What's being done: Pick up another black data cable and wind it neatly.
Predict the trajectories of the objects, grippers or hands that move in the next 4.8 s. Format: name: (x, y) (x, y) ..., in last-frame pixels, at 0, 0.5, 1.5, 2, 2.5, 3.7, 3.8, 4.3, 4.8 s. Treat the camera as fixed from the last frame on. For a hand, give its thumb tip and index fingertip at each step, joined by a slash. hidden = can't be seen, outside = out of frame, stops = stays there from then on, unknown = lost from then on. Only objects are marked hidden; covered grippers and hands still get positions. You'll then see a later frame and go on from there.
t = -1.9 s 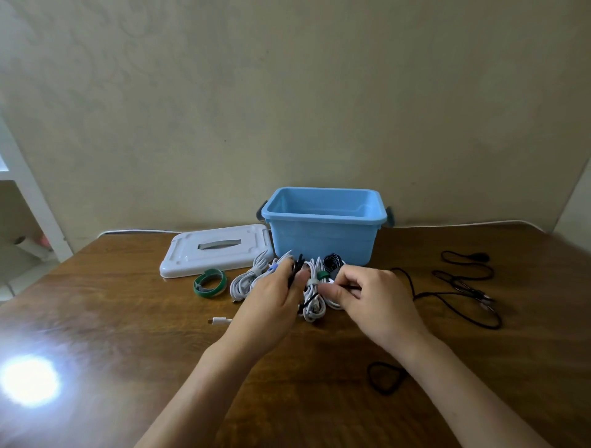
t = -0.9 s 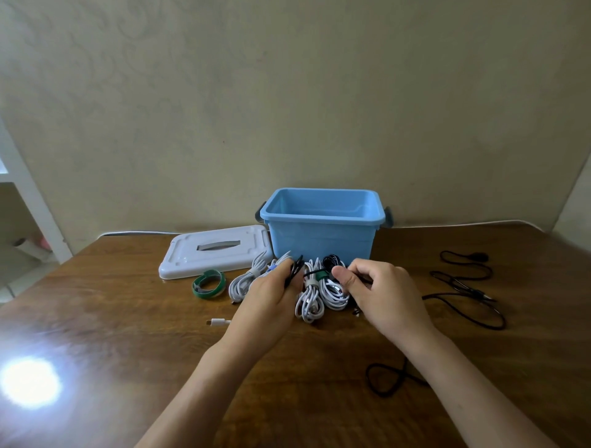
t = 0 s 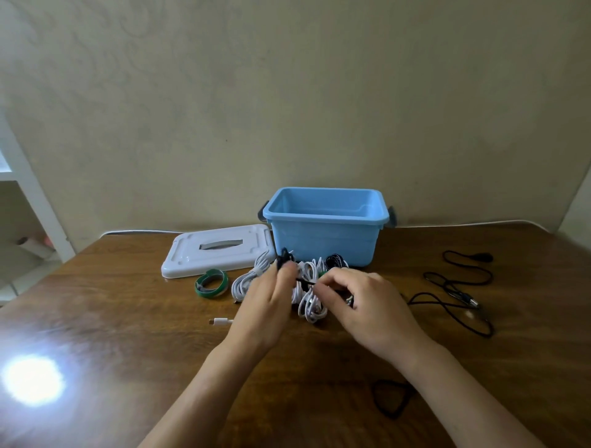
black USB data cable: (285, 263) (292, 259) (292, 272) (301, 275) (301, 276) (272, 255) (273, 253) (270, 255) (307, 276)
left hand: (292, 260)/(299, 289) (299, 254)/(318, 276) (301, 265)/(305, 293) (309, 268)/(302, 296) (310, 269)/(296, 304) (284, 242)/(288, 282) (288, 243)/(288, 282) (280, 240)/(289, 280) (322, 271)/(318, 300)
right hand: (310, 287)/(314, 290) (291, 315)/(300, 343) (334, 276)/(338, 292) (333, 269)/(344, 287) (334, 270)/(342, 288) (285, 317)/(286, 334) (282, 318)/(287, 339) (304, 313)/(317, 328) (322, 279)/(319, 287)

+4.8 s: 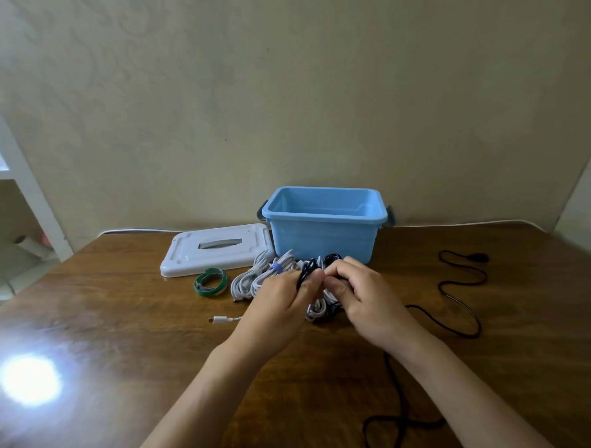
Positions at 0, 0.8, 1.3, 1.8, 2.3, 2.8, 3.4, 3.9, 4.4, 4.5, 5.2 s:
black USB data cable: (306, 274) (288, 263) (297, 272) (307, 273) (271, 253) (269, 251) (277, 254) (305, 275) (313, 289) (312, 287) (316, 277)
left hand: (321, 269)/(317, 298) (303, 260)/(299, 285) (316, 256)/(326, 281) (316, 276)/(310, 309) (279, 253)/(286, 285) (283, 242)/(298, 272) (290, 249)/(299, 278) (319, 278)/(317, 294) (323, 302)/(326, 288) (323, 299)/(322, 294) (316, 280)/(310, 299)
right hand: (320, 278)/(318, 286) (329, 265)/(325, 280) (317, 271)/(306, 282) (300, 292)/(321, 329) (286, 321)/(278, 324) (285, 324)/(297, 345) (298, 320)/(298, 310) (318, 265)/(311, 264) (324, 276)/(314, 270) (325, 273)/(314, 269) (323, 267)/(312, 263)

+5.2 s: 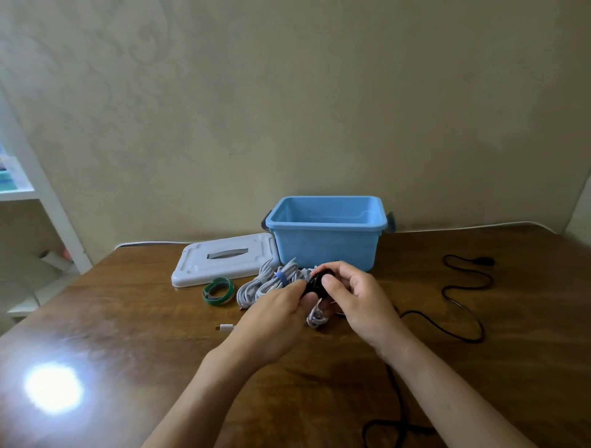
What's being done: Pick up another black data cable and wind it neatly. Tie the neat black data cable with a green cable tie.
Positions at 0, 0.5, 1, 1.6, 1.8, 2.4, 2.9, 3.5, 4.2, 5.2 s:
black USB data cable: (317, 285) (165, 278) (171, 281) (167, 282) (172, 283) (181, 285) (187, 285) (193, 285) (177, 274) (303, 285)
green cable tie: (218, 292) (218, 292) (214, 293) (202, 289) (201, 282) (206, 286) (232, 256) (304, 257) (295, 269) (317, 265)
grey cable tie: hidden hidden hidden (200, 295) (190, 296) (201, 307) (194, 276) hidden hidden (180, 286)
left hand: (316, 288)/(311, 306) (167, 284)/(165, 306) (173, 286)/(176, 304) (179, 281)/(180, 291) (191, 285)/(189, 285) (204, 294)/(200, 284) (195, 301)/(199, 296) (216, 295)/(206, 293) (189, 270)/(194, 291) (307, 286)/(302, 299)
right hand: (324, 275)/(313, 271) (271, 290)/(265, 282) (216, 293)/(215, 283) (210, 283)/(200, 281) (216, 280)/(206, 278) (221, 287)/(207, 287) (251, 260)/(244, 258) (315, 253)/(306, 251) (304, 272)/(293, 260) (330, 277)/(311, 279)

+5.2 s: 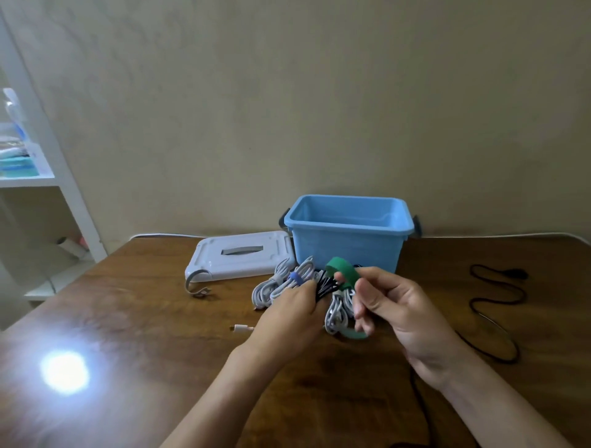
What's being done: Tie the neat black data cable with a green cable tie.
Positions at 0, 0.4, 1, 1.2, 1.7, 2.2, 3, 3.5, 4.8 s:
black USB data cable: (322, 288) (326, 296) (334, 274) (334, 274) (355, 315) (369, 331) (374, 346) (374, 351) (356, 315)
green cable tie: (343, 270) (329, 281) (323, 282) (324, 284) (343, 305) (357, 312) (368, 313) (364, 316) (344, 311)
left hand: (327, 290)/(321, 303) (339, 299)/(338, 308) (324, 263)/(331, 295) (323, 264)/(328, 296) (350, 283)/(349, 315) (367, 308)/(366, 322) (365, 321)/(358, 326) (366, 331)/(369, 339) (334, 297)/(329, 309)
right hand: (357, 284)/(335, 284) (339, 287)/(330, 297) (331, 298)/(324, 313) (332, 306)/(330, 303) (357, 310)/(344, 311) (364, 295)/(362, 257) (367, 284)/(369, 284) (362, 286)/(362, 284) (338, 325)/(341, 308)

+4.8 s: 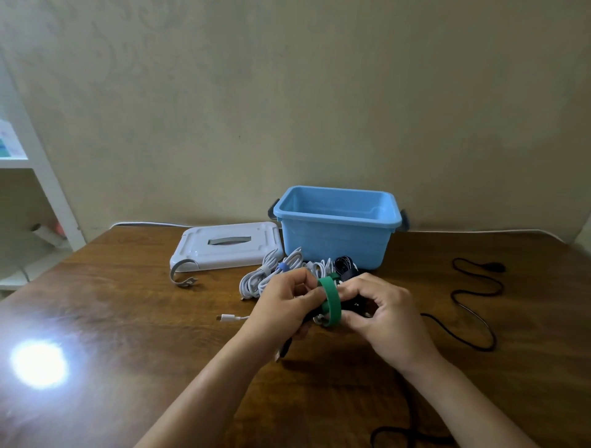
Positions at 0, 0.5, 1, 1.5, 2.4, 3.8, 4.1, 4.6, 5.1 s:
black USB data cable: (344, 305) (350, 306) (346, 306) (339, 301) (345, 298) (343, 293) (342, 290) (349, 300) (353, 299)
green cable tie: (331, 301) (342, 305) (341, 323) (327, 307) (332, 309) (331, 313) (331, 309) (329, 309) (337, 309)
left hand: (322, 288)/(318, 299) (328, 292)/(333, 298) (333, 303)/(345, 298) (322, 293)/(323, 295) (323, 295)/(331, 289) (329, 302)/(335, 298) (329, 298)/(338, 290) stops
right hand: (326, 315)/(330, 299) (326, 314)/(332, 304) (331, 312)/(341, 310) (328, 313)/(329, 290) (330, 307)/(332, 297) (336, 293)/(335, 291) (332, 309)/(338, 269) (332, 309)/(334, 296) (336, 296)/(339, 300)

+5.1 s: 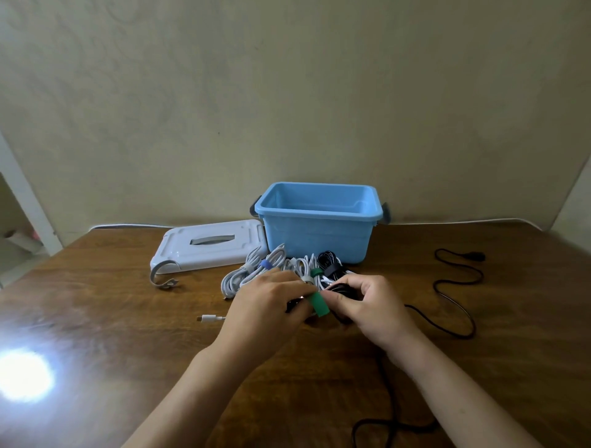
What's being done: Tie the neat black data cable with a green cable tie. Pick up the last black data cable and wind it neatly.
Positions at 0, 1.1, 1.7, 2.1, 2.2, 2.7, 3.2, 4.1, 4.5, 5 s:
black USB data cable: (334, 294) (323, 289) (334, 289) (333, 289) (332, 289) (313, 271) (313, 275) (367, 280) stops
green cable tie: (319, 304) (312, 299) (320, 296) (316, 296) (315, 296) (300, 282) (300, 287) (364, 274) (365, 268) (365, 268)
left hand: (312, 295)/(321, 289) (313, 297)/(317, 304) (322, 297)/(329, 285) (324, 301)/(323, 296) (324, 304)/(323, 298) (311, 288)/(307, 270) (312, 295)/(310, 258) (306, 288)/(314, 280) (311, 293)/(319, 280) (324, 306)/(337, 289)
right hand: (317, 292)/(320, 295) (313, 294)/(313, 277) (323, 286)/(324, 286) (321, 285)/(322, 286) (320, 286)/(322, 286) (314, 283)/(319, 259) (311, 284)/(299, 288) (361, 265)/(367, 263) (382, 264)/(381, 252) (390, 330)/(379, 308)

